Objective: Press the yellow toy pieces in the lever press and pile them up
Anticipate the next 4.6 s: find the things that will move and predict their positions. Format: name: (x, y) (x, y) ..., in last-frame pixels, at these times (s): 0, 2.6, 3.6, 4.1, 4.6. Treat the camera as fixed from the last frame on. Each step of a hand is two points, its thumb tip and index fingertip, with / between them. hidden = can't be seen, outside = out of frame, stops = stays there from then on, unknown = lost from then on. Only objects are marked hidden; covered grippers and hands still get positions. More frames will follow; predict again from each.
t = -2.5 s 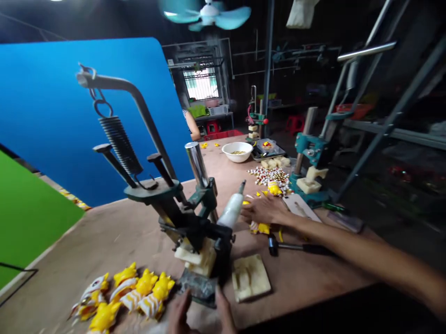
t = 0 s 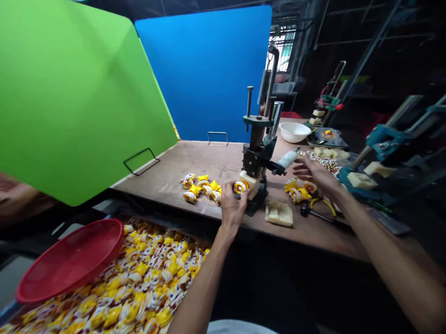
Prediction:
yellow toy piece: hidden (288, 177) (239, 190) (241, 191) (200, 177)
left hand: (241, 188)/(234, 182) (219, 177)/(209, 170) (252, 194)/(232, 181) (250, 192)/(234, 185) (208, 177)/(198, 175)

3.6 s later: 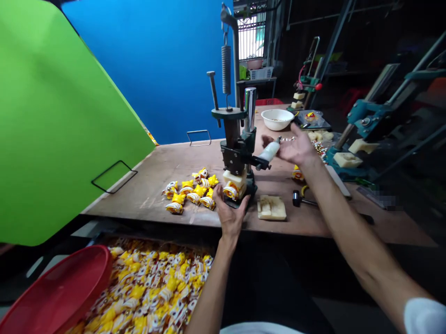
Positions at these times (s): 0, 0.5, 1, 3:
yellow toy piece: (231, 192) (233, 193) (186, 185) hidden
yellow toy piece: (298, 173) (298, 173) hidden (178, 211)
left hand: (245, 194)/(222, 183) (243, 192)/(225, 187) (195, 184)/(185, 182) (185, 206)/(185, 201)

